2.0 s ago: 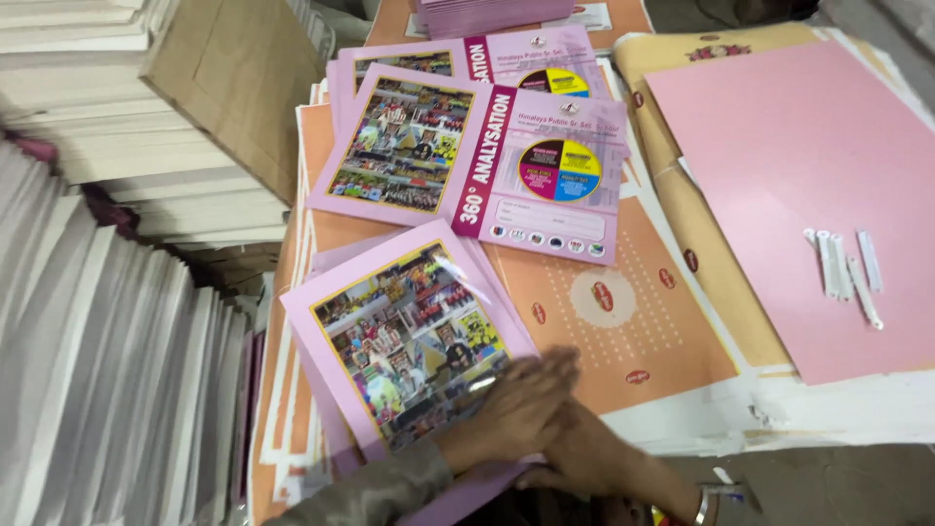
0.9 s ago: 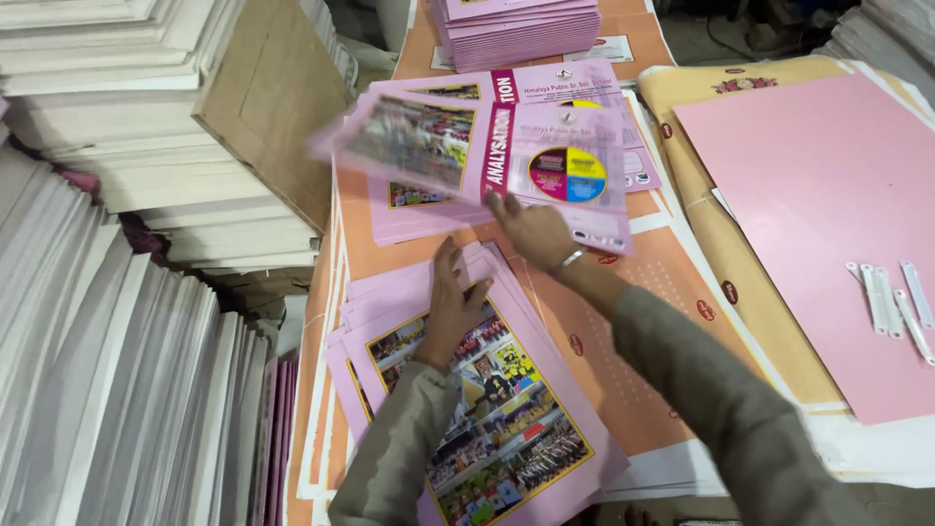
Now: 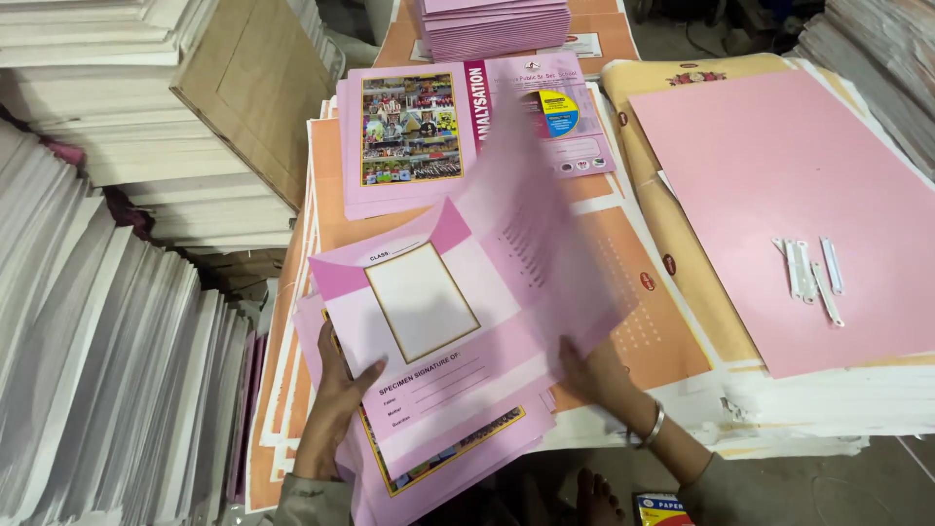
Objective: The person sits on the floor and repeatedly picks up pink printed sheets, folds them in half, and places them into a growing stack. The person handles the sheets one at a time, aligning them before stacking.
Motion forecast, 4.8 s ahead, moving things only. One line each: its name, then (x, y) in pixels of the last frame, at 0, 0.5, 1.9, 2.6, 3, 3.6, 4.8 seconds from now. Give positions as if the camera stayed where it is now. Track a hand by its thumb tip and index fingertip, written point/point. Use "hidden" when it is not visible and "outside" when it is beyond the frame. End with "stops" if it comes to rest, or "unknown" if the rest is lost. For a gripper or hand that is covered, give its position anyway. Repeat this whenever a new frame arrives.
stack of folded pink sheets: (431, 431) (431, 431) (405, 366) (446, 390) (426, 272) (419, 337) (416, 359)
pink printed sheet: (497, 300) (413, 304) hidden hidden hidden hidden hidden
pink printed sheet: (475, 129) (475, 129) (475, 129) (475, 129) (475, 129) (475, 129) (478, 109)
left hand: (384, 364)/(337, 320) (466, 373)/(479, 339) (337, 384)/(275, 357) (347, 375)/(337, 352) (376, 348)/(365, 332) (434, 376)/(413, 328) (450, 196)/(465, 189)
right hand: (559, 348)/(552, 324) (490, 432)/(485, 379) (446, 329)/(453, 317) (497, 356)/(496, 327) (490, 323)/(491, 312) (479, 335)/(493, 303) (478, 194)/(482, 160)

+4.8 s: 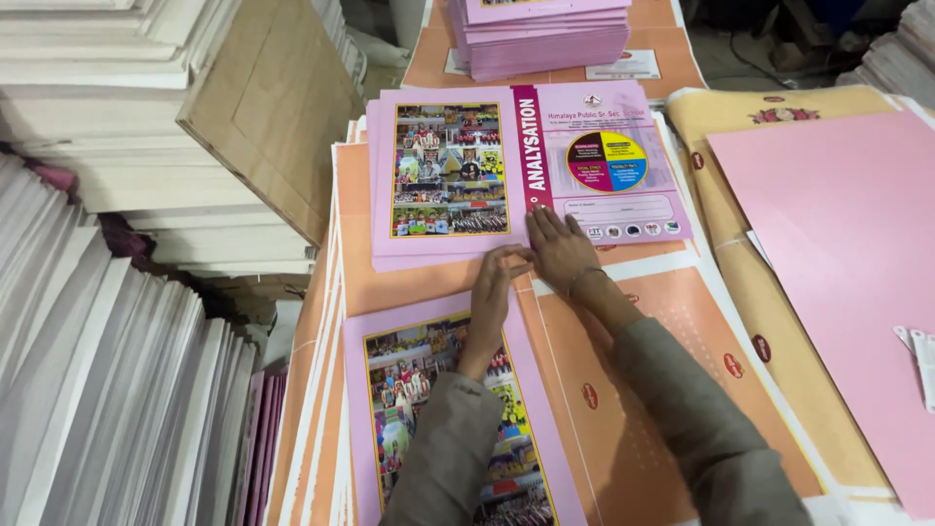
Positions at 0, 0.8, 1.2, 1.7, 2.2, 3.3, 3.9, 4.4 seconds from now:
pink printed sheet: (530, 161) (582, 114) (719, 275) (508, 343) (508, 339) (524, 422) (533, 419) (533, 419)
pink printed sheet: hidden (540, 179) (540, 179) (540, 179) (540, 179) (540, 179) (534, 174) (609, 139)
left hand: (502, 264)/(517, 253) (498, 262)/(517, 244) (502, 297)/(451, 232) (435, 328)/(428, 279) (621, 414)/(627, 368) (565, 319)/(552, 285) (564, 318)/(553, 280) (522, 288)/(532, 273)
right hand: (524, 249)/(530, 212) (657, 103)/(677, 101) (789, 360)/(783, 351) (565, 493)/(531, 421) (538, 497)/(534, 432) (618, 350)/(601, 325) (550, 258)/(551, 229) (677, 167)/(697, 144)

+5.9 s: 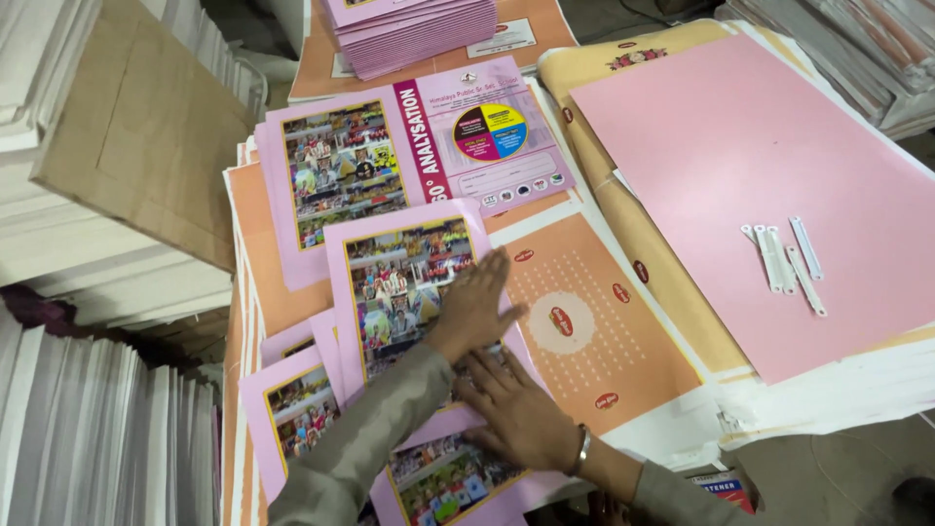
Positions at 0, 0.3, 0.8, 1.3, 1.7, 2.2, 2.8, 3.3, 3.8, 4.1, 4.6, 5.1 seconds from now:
pink printed sheet: (416, 307) (424, 314) (424, 403) stops
pink printed sheet: (421, 149) (421, 149) (421, 149) (421, 149) (426, 153) (427, 159) (433, 156) (417, 97) (541, 279) (476, 322) (383, 377) (396, 382)
left hand: (519, 304)/(499, 254) (500, 251)/(477, 210) (436, 297)/(383, 271) (442, 308)/(421, 274) (441, 308)/(420, 274) (440, 310)/(419, 277) (443, 311)/(422, 275) (439, 298)/(416, 263) (369, 345)/(329, 293) (331, 406)/(308, 364) (335, 427)/(313, 377) (513, 440)/(515, 388)
right hand: (466, 433)/(457, 377) (473, 424)/(461, 373) (508, 393)/(509, 367) (456, 238)/(454, 214) (438, 240)/(444, 212) (445, 224)/(445, 216) (443, 241)/(445, 217) (464, 76)/(471, 82) (620, 330)/(612, 324) (561, 363)/(562, 353) (497, 493)/(461, 422) (464, 482)/(448, 433)

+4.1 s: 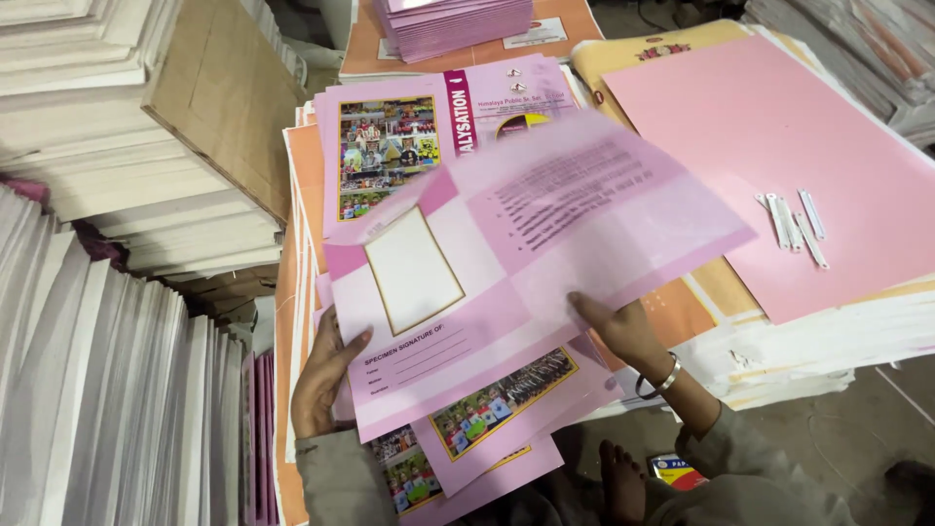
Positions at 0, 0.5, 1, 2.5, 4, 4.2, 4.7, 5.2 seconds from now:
pink printed sheet: (504, 263) (422, 305) (432, 312) (439, 334) (439, 334) hidden hidden hidden
pink printed sheet: (460, 129) (460, 129) (460, 129) (461, 132) (424, 305) (431, 305) (435, 327) (434, 341)
left hand: (375, 331)/(353, 298) (379, 346)/(359, 306) (535, 365)/(536, 324) (492, 238)/(461, 206) (329, 312)/(330, 299) (515, 337)/(507, 300) (501, 241)/(468, 204) (482, 236)/(441, 202)
right hand: (580, 298)/(580, 292) (521, 404)/(492, 339) (491, 396)/(476, 358) (526, 213)/(513, 182) (476, 424)/(448, 370) (478, 408)/(458, 361) (473, 415)/(447, 369) (501, 221)/(495, 196)

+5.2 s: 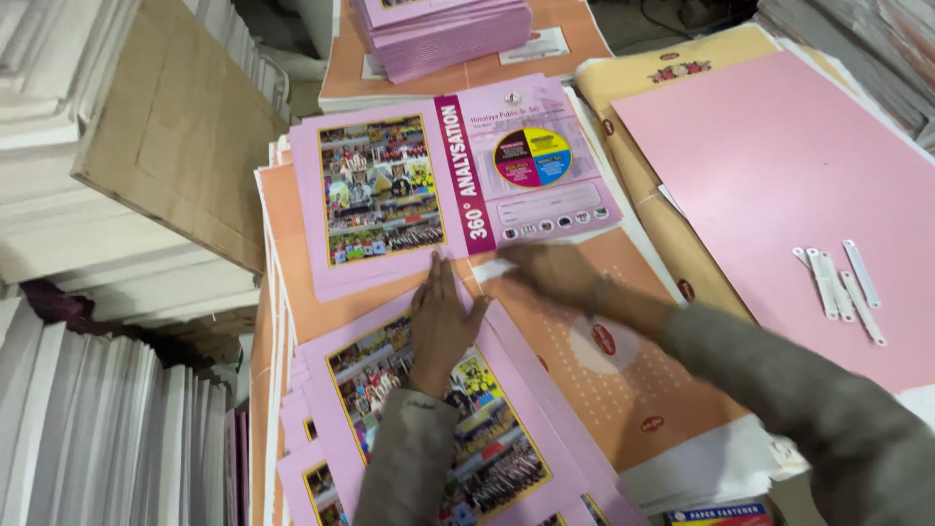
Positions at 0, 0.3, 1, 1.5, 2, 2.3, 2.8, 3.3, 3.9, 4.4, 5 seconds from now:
stack of folded pink sheets: (394, 453) (394, 453) (394, 453) (394, 453) (394, 453) (394, 453) (446, 453) (422, 496) outside (391, 395) (385, 339)
pink printed sheet: (465, 172) (462, 173) (522, 116) (508, 403) (423, 405) (434, 424) (427, 411) hidden hidden hidden hidden
left hand: (487, 301)/(440, 262) (489, 300)/(443, 259) (424, 272)/(434, 250) (385, 460)/(365, 426) (461, 456)/(469, 420) (506, 360)/(482, 315) (390, 408)/(313, 382) outside outside (333, 514)/(282, 482) (386, 433)/(359, 414)
right hand: (508, 282)/(501, 254) (501, 257)/(488, 215) (574, 241)/(585, 216) (611, 438)/(608, 370) outside/(473, 478) outside/(463, 478) (508, 433)/(528, 359) (493, 448)/(510, 401) (467, 498)/(458, 416) (557, 426)/(543, 364) (530, 394)/(526, 350)

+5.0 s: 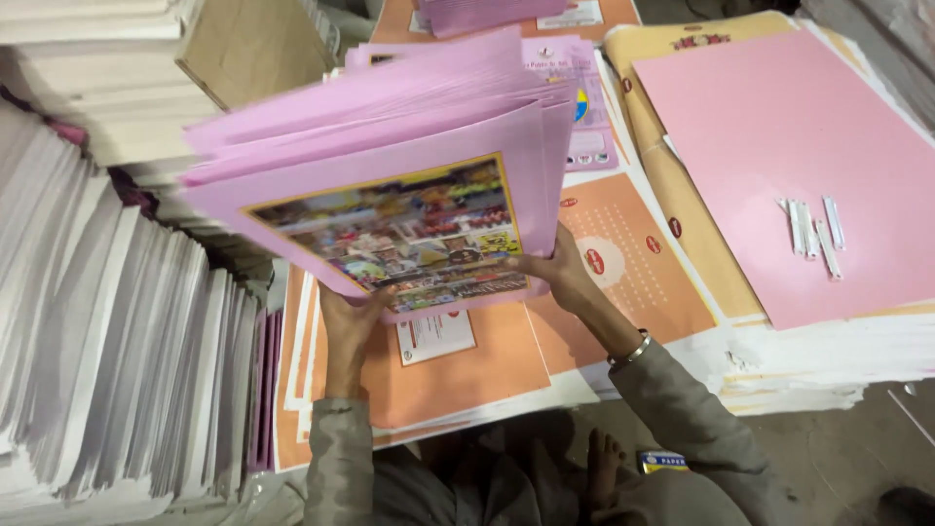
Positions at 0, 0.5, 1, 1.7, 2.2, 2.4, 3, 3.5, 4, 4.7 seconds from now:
stack of folded pink sheets: (402, 205) (431, 226) (417, 230) (423, 291) stops
pink printed sheet: (562, 95) (562, 95) (562, 95) (562, 95) (562, 95) (474, 78) outside (460, 141) (585, 47) (541, 211)
left hand: (392, 293)/(373, 274) (402, 304)/(385, 281) (383, 335)/(369, 312) (484, 198)/(505, 186) (437, 191)/(473, 181) (436, 190)/(473, 180) (438, 180)/(486, 179) (433, 195)/(463, 184) (351, 204)/(354, 195) (540, 302)/(540, 251)
right hand: (513, 266)/(515, 236) (557, 239)/(572, 148) (508, 247)/(520, 233) (478, 282)/(504, 261) (484, 168)/(489, 132) (488, 176)/(493, 141) (509, 75)/(518, 70) (487, 187)/(489, 184) (682, 83)/(709, 50) (650, 241)/(647, 230)

